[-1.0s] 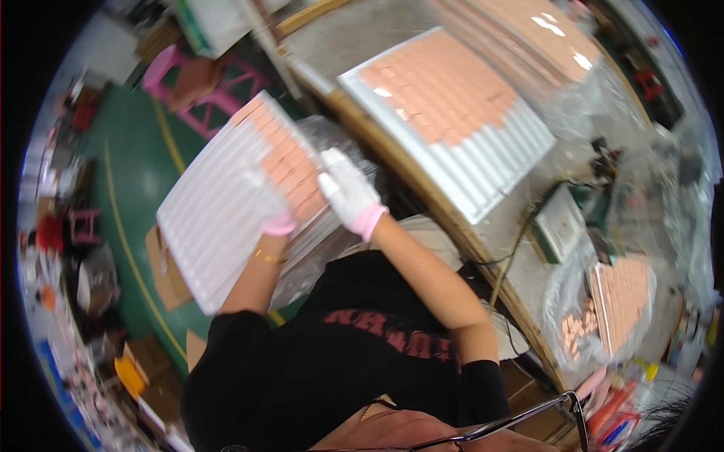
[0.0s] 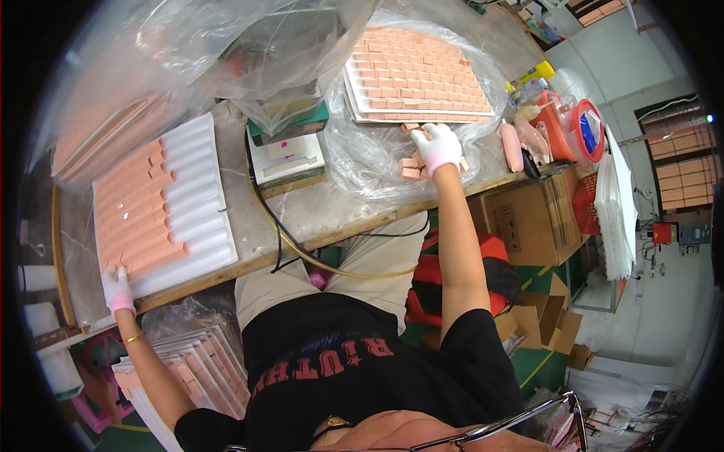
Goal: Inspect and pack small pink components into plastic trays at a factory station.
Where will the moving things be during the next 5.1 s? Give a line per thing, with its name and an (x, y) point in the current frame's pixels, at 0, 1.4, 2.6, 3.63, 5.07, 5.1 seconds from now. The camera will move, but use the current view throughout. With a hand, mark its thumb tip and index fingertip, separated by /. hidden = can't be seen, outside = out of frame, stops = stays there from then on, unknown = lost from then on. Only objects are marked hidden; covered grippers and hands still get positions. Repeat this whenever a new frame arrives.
small pink component: (411, 128) (307, 185) (265, 161) hidden hidden hidden
small pink component: hidden hidden (406, 130) (288, 151) (330, 163) (329, 164)
left hand: (118, 268)/(113, 268) (289, 184)/(298, 180) (263, 161)/(264, 153) (161, 178)/(151, 173) (324, 183)/(324, 166) (323, 183)/(323, 167)
right hand: (410, 131)/(422, 130) (307, 197)/(302, 160) (400, 138)/(406, 127) (289, 147)/(302, 129) (332, 167)/(334, 143) (328, 170)/(331, 145)

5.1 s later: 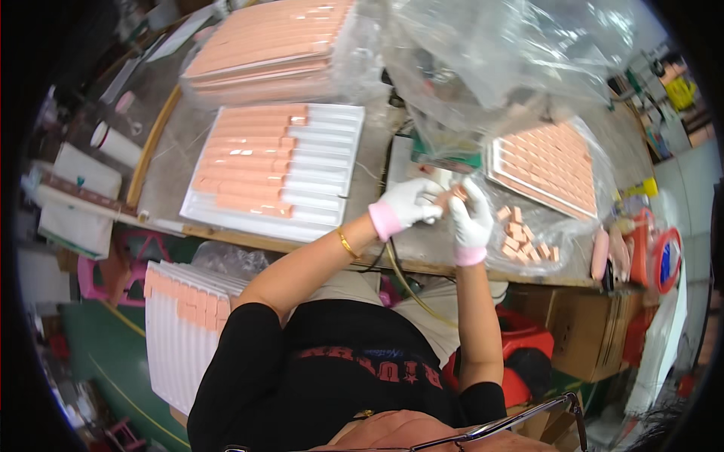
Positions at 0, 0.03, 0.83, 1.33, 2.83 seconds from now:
small pink component: (450, 197) (449, 197) (291, 115) hidden hidden
small pink component: hidden hidden (416, 164) (394, 184) (391, 139)
small pink component: hidden hidden hidden (500, 190) (416, 165)
left hand: (438, 212)/(442, 198) (438, 212)/(441, 197) (285, 119)/(289, 110) (389, 178)/(396, 171) (394, 155)/(387, 129)
right hand: (452, 201)/(460, 181) (448, 202)/(456, 181) (430, 169)/(443, 155) (490, 198)/(491, 183) (420, 174)/(427, 158)

